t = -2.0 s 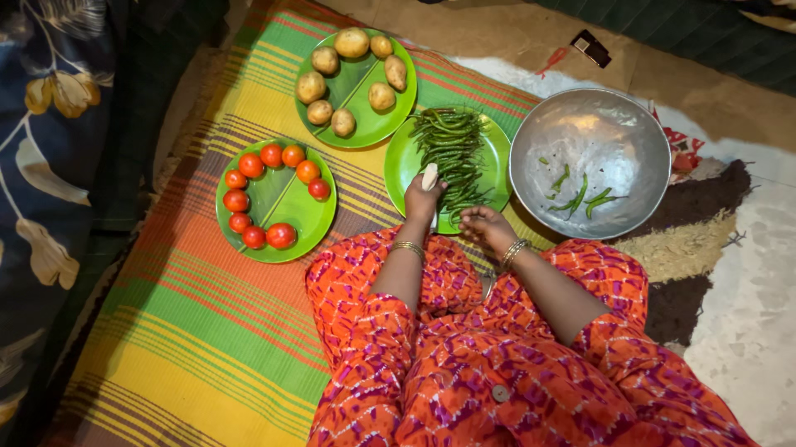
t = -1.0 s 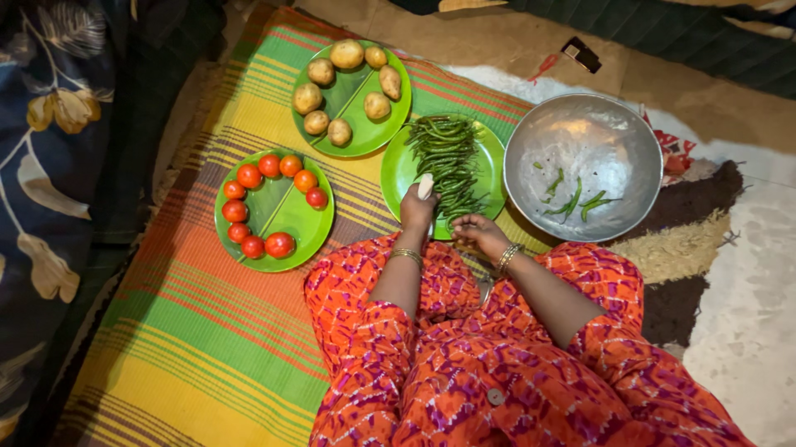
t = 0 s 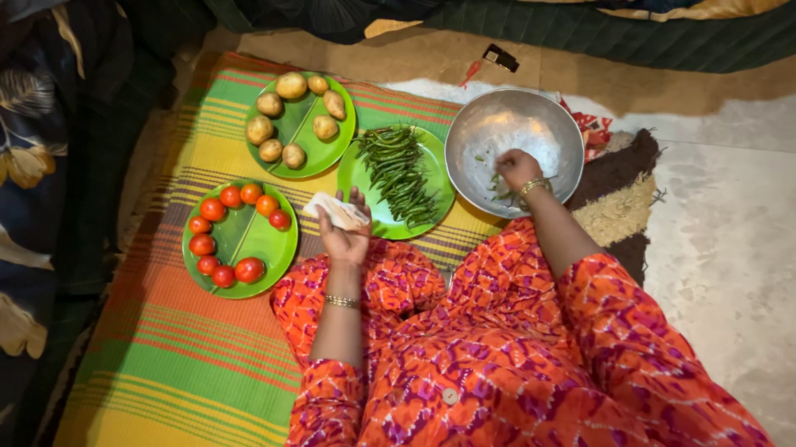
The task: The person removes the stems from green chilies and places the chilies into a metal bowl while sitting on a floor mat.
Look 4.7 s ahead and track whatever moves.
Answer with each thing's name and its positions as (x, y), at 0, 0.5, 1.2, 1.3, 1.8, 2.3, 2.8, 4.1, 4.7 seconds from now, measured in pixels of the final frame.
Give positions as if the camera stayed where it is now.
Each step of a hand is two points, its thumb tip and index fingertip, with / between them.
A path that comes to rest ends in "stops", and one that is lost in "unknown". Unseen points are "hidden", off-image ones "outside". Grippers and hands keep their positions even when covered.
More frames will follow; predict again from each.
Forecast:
white tissue: (337, 211) (382, 214) (380, 203) (381, 202) (386, 205) (396, 208) (410, 211) (426, 241) (425, 237)
long green chili: hidden hidden hidden hidden (508, 175) (510, 161) (406, 212) hidden (424, 212)
left hand: (318, 207)/(340, 193) (381, 213)/(381, 207) (383, 223)/(377, 205) (384, 223)/(380, 204) (384, 208)/(385, 204) (384, 206)/(395, 205) (387, 207)/(412, 210) (422, 233)/(428, 228) (419, 227)/(429, 227)
right hand: (495, 167)/(498, 164) (514, 190)/(523, 190) (512, 199)/(520, 192) (511, 196)/(521, 187) (513, 194)/(530, 178) (506, 172)/(517, 169) (429, 219)/(426, 209) (425, 224)/(431, 219) (436, 207)/(442, 203)

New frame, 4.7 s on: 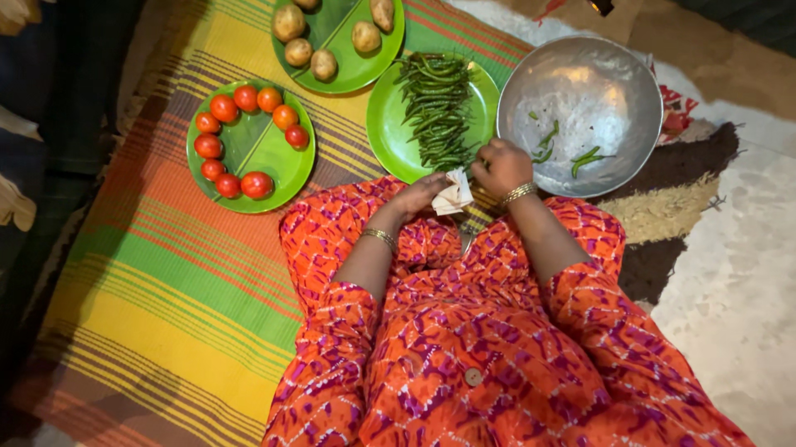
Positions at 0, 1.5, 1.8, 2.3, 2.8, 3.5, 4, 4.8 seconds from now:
white tissue: (453, 192) (438, 174) (436, 156) (449, 164) (413, 148) (447, 176) (450, 172) (433, 159)
long green chili: (468, 168) (479, 149) (475, 145) (458, 172) (441, 197) (456, 205) (471, 158) (451, 172)
left hand: (449, 181)/(459, 182) (431, 161)/(434, 168) (422, 153)/(428, 155) (446, 166)/(452, 165) (401, 143)/(407, 138) (453, 181)/(455, 190) (454, 177)/(461, 180) (436, 161)/(444, 163)
right hand: (475, 163)/(482, 160) (497, 145)/(499, 144) (489, 148)/(488, 145) (446, 195)/(451, 187) (459, 206)/(464, 200) (458, 183)/(462, 179) (480, 160)/(480, 153) (444, 199)/(446, 195)

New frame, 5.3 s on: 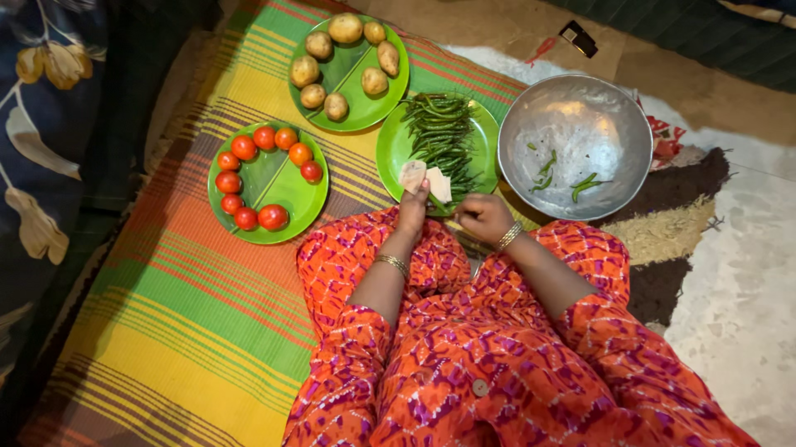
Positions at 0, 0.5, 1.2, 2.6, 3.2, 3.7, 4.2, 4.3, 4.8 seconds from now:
white tissue: (424, 180) (445, 188) (455, 201) (359, 156) (363, 158) (363, 162) (366, 169) stops
left hand: (426, 181)/(428, 173) (427, 177)/(458, 199) (449, 193)/(455, 205) (345, 152)/(350, 147) (352, 151)/(364, 152) (353, 155)/(362, 159) (358, 160)/(360, 158) stops
right hand: (461, 217)/(458, 213) (467, 194)/(466, 193) (466, 191)/(466, 188) (463, 124)/(457, 124) (461, 125)/(457, 127) (538, 118)/(534, 110) (581, 177)/(587, 177) (580, 177)/(586, 175) (568, 181)/(581, 170)

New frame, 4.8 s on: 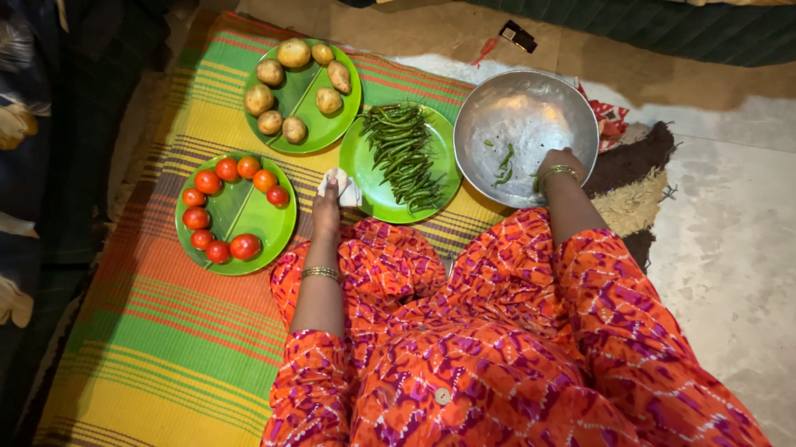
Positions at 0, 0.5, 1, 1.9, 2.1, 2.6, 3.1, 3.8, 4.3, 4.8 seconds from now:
white tissue: (342, 187) (343, 188) (349, 185) (402, 206) (403, 204) (418, 232) (420, 234) (414, 215) (407, 223) (405, 220)
small green chili: (504, 178) hidden hidden (428, 188) (413, 209) hidden hidden hidden hidden (406, 219)
left hand: (332, 180)/(338, 180) (333, 180)/(339, 183) (334, 178)/(348, 180) (357, 186)/(410, 182) (366, 188)/(410, 186) (418, 213)/(427, 216) (422, 215)/(430, 219) (409, 204)/(415, 201) (408, 205)/(417, 200) (408, 207)/(410, 193)
right hand: (541, 175)/(551, 162) (517, 185)/(510, 179) (511, 180)/(515, 169) (440, 192)/(437, 184) (426, 209)/(424, 205) (420, 218)/(423, 211) (426, 210)/(429, 205) (440, 184)/(444, 181) (418, 219)/(420, 214) (415, 227)/(419, 221)

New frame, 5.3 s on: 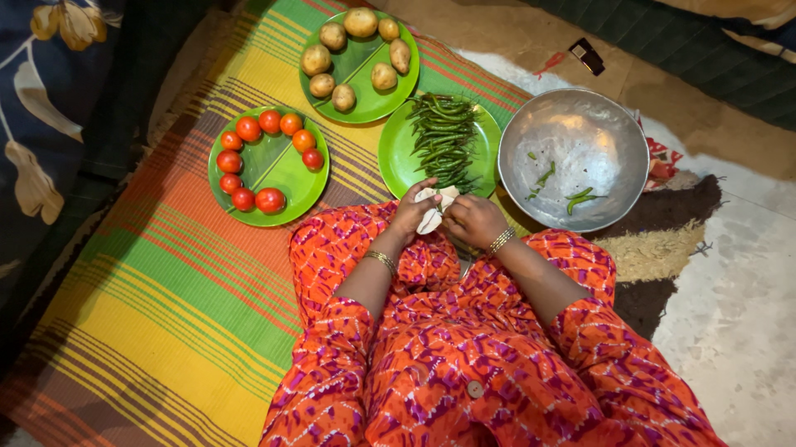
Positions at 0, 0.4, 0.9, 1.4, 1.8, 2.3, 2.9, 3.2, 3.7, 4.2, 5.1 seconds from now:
small green chili: (439, 207) (437, 204) (442, 203) (446, 202) (443, 197) hidden hidden hidden hidden hidden (451, 189)
left hand: (440, 197)/(437, 179) (436, 190)/(433, 176) (447, 200)/(444, 181) (432, 188)/(426, 174) (427, 187)/(425, 175) (439, 197)/(440, 186) (449, 205)/(449, 195) (450, 204)/(447, 193) (449, 202)/(446, 191) (446, 200)/(443, 189) (436, 193)/(432, 185)
right hand: (446, 222)/(451, 217) (449, 220)/(453, 216) (450, 212)/(459, 211) (459, 208)/(464, 205) (460, 210)/(464, 207) (460, 220)/(465, 213) (461, 206)/(466, 202) (465, 203)/(467, 198) (470, 200)/(472, 195) stops

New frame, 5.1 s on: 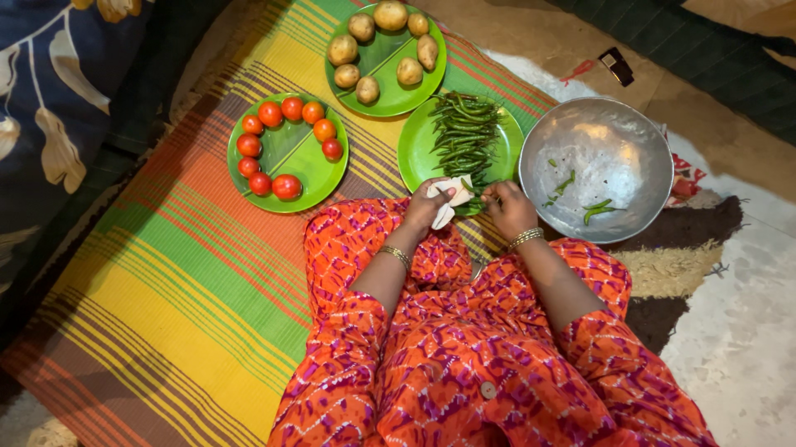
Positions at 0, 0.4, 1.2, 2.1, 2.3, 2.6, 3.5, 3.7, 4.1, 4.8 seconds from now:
white tissue: (449, 199) (454, 200) (437, 187) (440, 190) (441, 189) (442, 190) (441, 192) (440, 192) (441, 192) (451, 206)
curved green chili: (598, 205) (598, 205) (598, 205) (598, 205) (595, 204) (591, 203) (582, 200) (585, 194) (591, 183) (469, 203)
left hand: (452, 190)/(448, 182) (460, 197)/(457, 184) (435, 178)/(430, 173) (431, 182)/(431, 173) (433, 183)/(432, 174) (434, 182)/(433, 173) (434, 185)/(433, 175) (433, 185)/(434, 175) (434, 185)/(434, 176) (443, 184)/(460, 187)
right hand: (484, 198)/(489, 194) (481, 202)/(484, 199) (485, 200)/(489, 198) (514, 165)/(516, 162) (572, 159)/(573, 156) (600, 191)/(608, 192) (588, 207)/(600, 208) (588, 205)/(600, 205) (602, 185)/(606, 185) (481, 202)/(481, 195)

